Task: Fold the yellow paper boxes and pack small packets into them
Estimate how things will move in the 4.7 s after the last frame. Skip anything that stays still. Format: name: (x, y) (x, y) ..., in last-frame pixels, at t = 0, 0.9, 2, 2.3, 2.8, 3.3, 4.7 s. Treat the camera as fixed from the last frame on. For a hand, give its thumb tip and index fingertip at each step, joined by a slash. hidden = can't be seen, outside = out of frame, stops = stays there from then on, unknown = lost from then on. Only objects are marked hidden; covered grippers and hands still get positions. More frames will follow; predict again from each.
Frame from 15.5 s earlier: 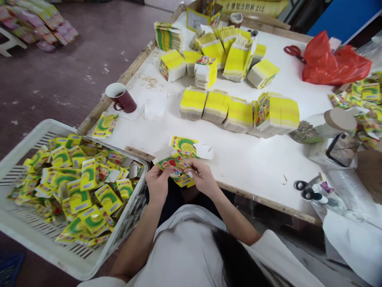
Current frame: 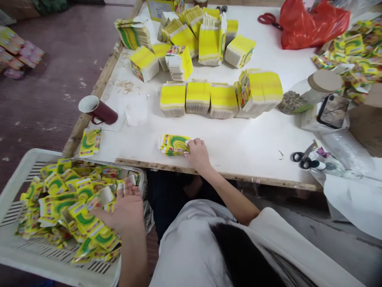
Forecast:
yellow paper box: (177, 144) (152, 174) (178, 173) (175, 170) (172, 171) (84, 192) (84, 192)
yellow paper box: hidden (179, 145) (179, 145) (179, 145) (179, 145) (175, 145) (165, 175)
left hand: (83, 208)/(117, 185) (149, 179)/(155, 165) (182, 182)/(172, 172) (175, 178)/(165, 164) (174, 179)/(165, 166) (92, 197)/(120, 179) (174, 197)/(156, 161)
right hand: (187, 152)/(187, 145) (166, 180)/(168, 171) (171, 173)/(167, 162) (179, 168)/(169, 155) (178, 182)/(173, 176) (186, 151)/(185, 145) (180, 176)/(174, 183)

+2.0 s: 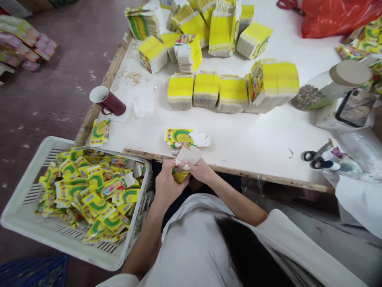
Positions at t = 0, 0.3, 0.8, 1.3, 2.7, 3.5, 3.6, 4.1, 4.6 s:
yellow paper box: (183, 165) (180, 163) (177, 164) (95, 178) stops
yellow paper box: (185, 138) (185, 138) (185, 138) (181, 139) (173, 165) (178, 165) (179, 163) (181, 166) hidden
yellow paper box: hidden hidden hidden hidden (171, 142) (171, 142) (171, 142) (171, 142) (179, 139)
left hand: (187, 174)/(177, 163) (179, 171)/(170, 155) (179, 171)/(171, 158) (102, 181)/(127, 167) (179, 187)/(162, 152) (181, 174)/(172, 156) (181, 173)/(172, 158) (187, 176)/(179, 160) (123, 169)/(142, 162)
right hand: (176, 165)/(172, 154) (184, 160)/(175, 147) (183, 174)/(178, 168) (191, 145)/(191, 139) (185, 169)/(179, 174) (186, 161)/(178, 148) (185, 164)/(178, 148) (183, 179)/(178, 155) (191, 146)/(192, 140)

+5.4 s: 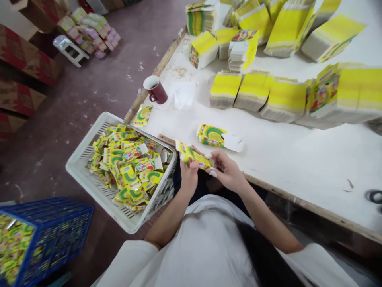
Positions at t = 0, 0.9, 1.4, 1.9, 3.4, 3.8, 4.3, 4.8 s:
yellow paper box: (195, 158) (214, 159) (212, 161) (213, 160) hidden hidden hidden hidden
yellow paper box: (217, 137) (217, 137) (217, 137) (217, 137) (215, 136) (195, 155) (206, 157) (205, 154)
left hand: (193, 161)/(198, 151) (213, 172)/(206, 152) (213, 172)/(205, 152) (209, 171)/(208, 156) (144, 154)/(156, 152) (187, 158)/(196, 142) (201, 156)/(196, 150) (198, 153)/(197, 151)
right hand: (206, 170)/(208, 160) (216, 158)/(223, 138) (210, 164)/(205, 148) (216, 168)/(207, 159) (221, 144)/(224, 140) (203, 172)/(210, 162) (207, 165)/(212, 159) (209, 166)/(216, 160)

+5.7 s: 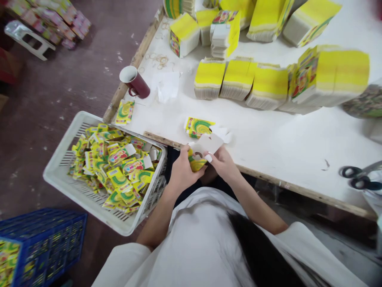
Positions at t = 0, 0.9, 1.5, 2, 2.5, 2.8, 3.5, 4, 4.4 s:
yellow paper box: (202, 154) (200, 154) (101, 150) stops
yellow paper box: (204, 128) (204, 128) (201, 129) (197, 134) (184, 153) (194, 149) (206, 156) (202, 153) (198, 153)
left hand: (205, 167)/(193, 147) (201, 164)/(194, 148) (107, 166)/(130, 150) (167, 153)/(174, 139) unknown
right hand: (204, 151)/(204, 136) (208, 162)/(201, 155) (211, 138)/(212, 132) (204, 148)/(209, 140) (194, 162)/(197, 155) (212, 146)/(208, 150) (203, 159)/(194, 144) (203, 155)/(201, 137) (203, 162)/(195, 147)

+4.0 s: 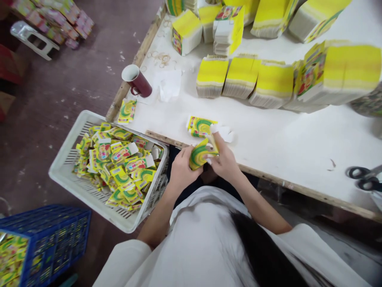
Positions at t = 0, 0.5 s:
right hand: (204, 154)/(202, 136) (204, 161)/(195, 146)

